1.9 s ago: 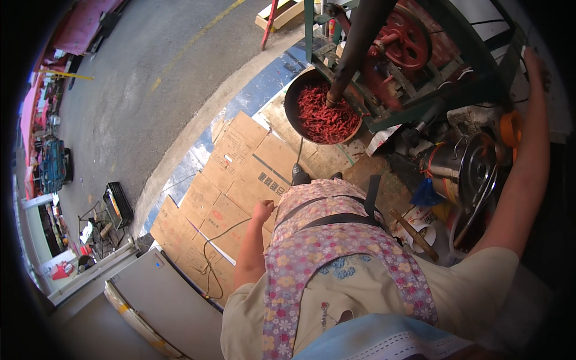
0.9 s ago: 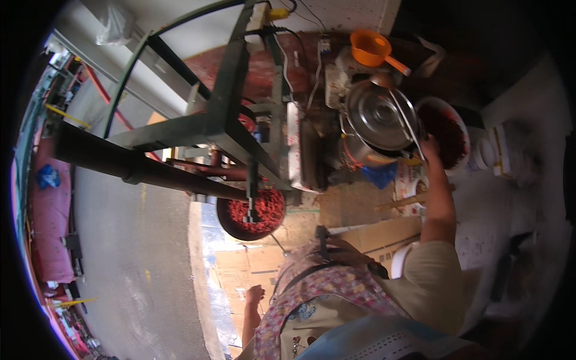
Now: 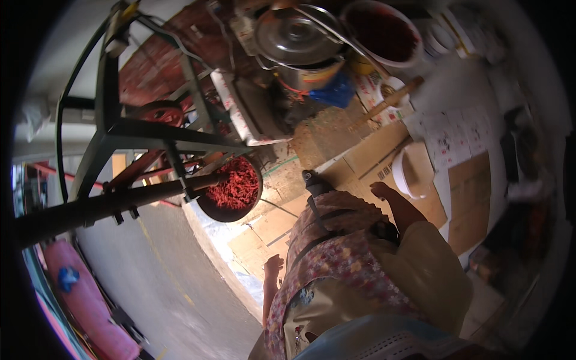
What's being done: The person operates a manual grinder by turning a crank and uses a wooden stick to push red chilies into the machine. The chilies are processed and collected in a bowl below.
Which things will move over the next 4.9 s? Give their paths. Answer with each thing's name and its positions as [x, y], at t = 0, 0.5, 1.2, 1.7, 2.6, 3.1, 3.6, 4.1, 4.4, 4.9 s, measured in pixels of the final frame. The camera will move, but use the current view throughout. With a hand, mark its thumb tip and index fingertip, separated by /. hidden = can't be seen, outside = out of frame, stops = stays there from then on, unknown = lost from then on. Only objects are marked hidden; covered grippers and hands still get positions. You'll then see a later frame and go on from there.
long wooden stick: [392, 99] [392, 99] [371, 111] [398, 122] [265, 310] [194, 356] [140, 332] [128, 291] [120, 292] [118, 299]
left hand: [278, 255]/[280, 255] [292, 267]/[293, 266] [327, 277]/[327, 280] [350, 204]/[343, 197] [358, 267]/[346, 245] [246, 275]/[239, 272] [216, 272]/[211, 273] [202, 266]/[200, 266] [185, 290]/[183, 290] [184, 268]/[181, 268]
right hand: [369, 192]/[368, 181] [379, 210]/[383, 201] [367, 114]/[365, 117] [406, 135]/[404, 138] [315, 217]/[307, 224] [240, 257]/[234, 253] [222, 253]/[218, 240] [212, 228]/[214, 237] [197, 244]/[198, 251] [195, 230]/[195, 236]

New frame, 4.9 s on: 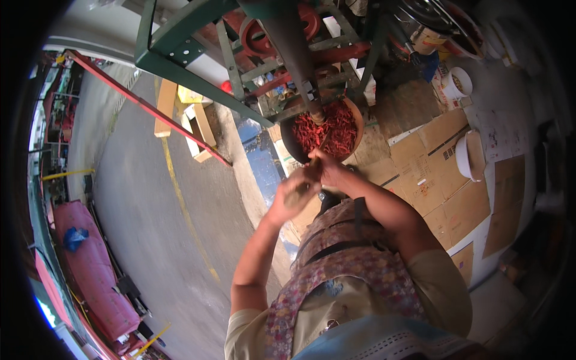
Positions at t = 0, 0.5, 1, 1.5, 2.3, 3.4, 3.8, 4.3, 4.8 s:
long wooden stick: [315, 160] [315, 165] [339, 158] [336, 162] [309, 155] [323, 160] [325, 161] [330, 160] [342, 146]
left hand: [318, 189]/[316, 187] [319, 204]/[316, 196] [363, 195]/[360, 186] [360, 204]/[355, 195] [314, 180]/[310, 175] [324, 203]/[317, 201] [324, 196]/[326, 191] [338, 188]/[342, 182] [354, 185]/[353, 179]
right hand: [309, 156]/[307, 163] [310, 158]/[308, 165] [337, 169]/[334, 166] [330, 180]/[329, 173] [296, 150]/[293, 160] [310, 171]/[309, 170] [317, 160]/[311, 166] [324, 161]/[320, 167] [331, 163]/[329, 153]

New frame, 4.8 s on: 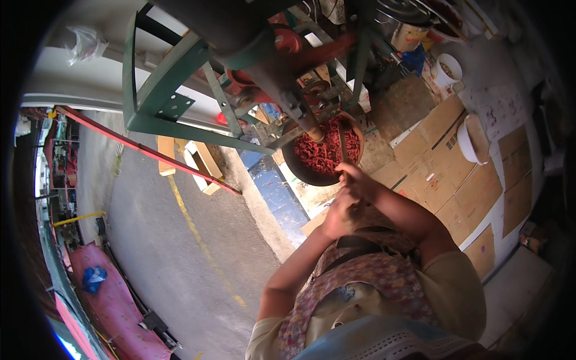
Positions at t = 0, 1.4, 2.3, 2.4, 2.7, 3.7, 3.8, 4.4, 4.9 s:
long wooden stick: [346, 166] [341, 202] [323, 194] [323, 192] [325, 185] [311, 193] [318, 185] stops
left hand: [363, 204]/[361, 199] [347, 236]/[341, 231] [338, 240]/[335, 238] [338, 236]/[335, 234] [334, 220]/[332, 216] [295, 227]/[292, 224] [306, 219]/[302, 217] [325, 215]/[323, 209] [335, 224]/[332, 216]
right hand: [337, 184]/[334, 174] [336, 187]/[331, 194] [321, 184]/[316, 190] [320, 183]/[315, 190] [321, 179]/[317, 187] [301, 186]/[304, 193] [307, 180]/[310, 186] [312, 185]/[312, 187] [313, 192]/[309, 199]

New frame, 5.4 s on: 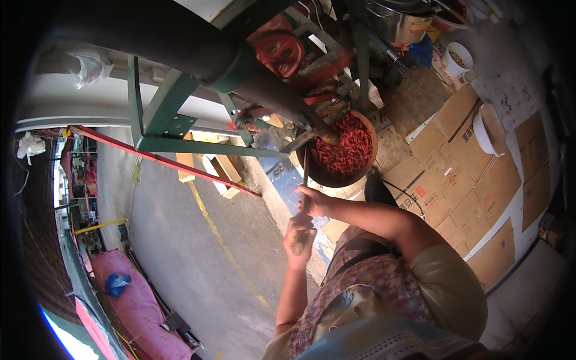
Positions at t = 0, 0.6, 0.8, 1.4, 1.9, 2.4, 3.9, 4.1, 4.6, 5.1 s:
long wooden stick: [305, 193] [315, 190] [322, 206] [337, 192] [340, 190] [342, 203] [332, 185] [338, 186] [354, 182] [341, 183]
left hand: [318, 232]/[309, 232] [314, 221]/[310, 222] [323, 249]/[315, 248] [350, 237]/[345, 231] [353, 235]/[351, 227] [340, 251]/[333, 247] [339, 218]/[335, 217] [347, 217]/[343, 213] [357, 222]/[347, 217] [342, 225]/[337, 225]
right hand: [294, 191]/[297, 197] [308, 186]/[311, 194] [314, 204]/[315, 210] [330, 195]/[328, 198] [333, 192]/[330, 197] [341, 194]/[335, 207] [328, 181]/[325, 189] [332, 179]/[330, 186] [348, 171]/[348, 178] [332, 186]/[334, 185]

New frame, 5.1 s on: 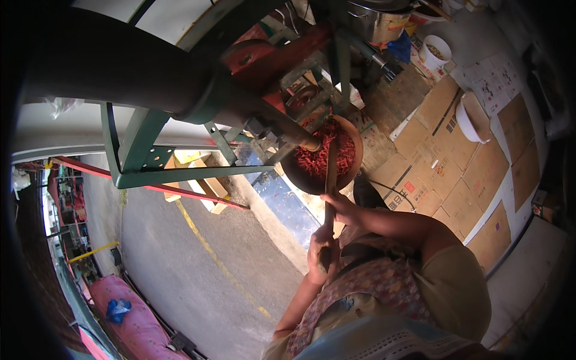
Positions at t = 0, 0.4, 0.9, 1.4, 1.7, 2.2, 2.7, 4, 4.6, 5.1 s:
long wooden stick: [330, 193] [331, 200] [332, 209] [324, 217] [325, 208] [313, 213] [320, 198] [311, 207] [310, 204] [312, 215]
left hand: [337, 237]/[332, 238] [337, 242]/[335, 238] [341, 253]/[345, 247] [327, 267]/[320, 259] [312, 244]/[310, 241] [329, 255]/[321, 251] [334, 242]/[328, 240] [332, 247]/[319, 246] [319, 240]/[312, 237] [317, 249]/[312, 247]
right hand: [321, 196]/[323, 194] [323, 199]/[322, 198] [329, 197]/[323, 203] [325, 198]/[321, 203] [323, 196]/[318, 204] [309, 201]/[308, 206] [314, 185]/[312, 193] [304, 199]/[307, 206] [305, 197]/[308, 203] [304, 215]/[304, 223]

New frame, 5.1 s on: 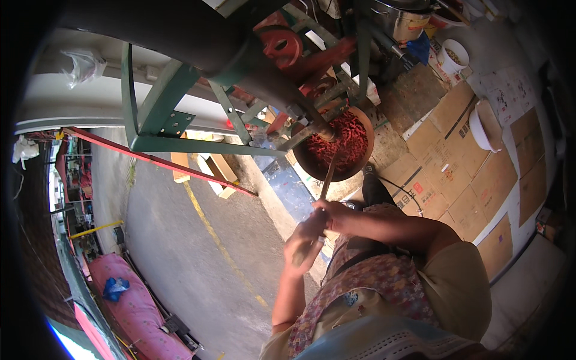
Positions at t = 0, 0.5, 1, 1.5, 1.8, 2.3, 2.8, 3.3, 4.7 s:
long wooden stick: [322, 200] [377, 180] [374, 190] [375, 176] [379, 170] [372, 165] [377, 156] [424, 127] [408, 132]
left hand: [324, 234]/[319, 231] [353, 226]/[347, 204] [351, 223]/[350, 213] [358, 225]/[355, 218] [369, 223]/[364, 216] [369, 219]/[365, 213] [380, 209]/[372, 199] [460, 145]/[450, 131] [423, 152]/[420, 144]
right hand: [313, 200]/[313, 209] [389, 191]/[384, 185] [404, 199]/[393, 185] [414, 183]/[405, 167] [425, 177]/[413, 161] [411, 170]/[399, 154] [422, 156]/[410, 140] [473, 121]/[454, 108] [410, 146]/[405, 150]

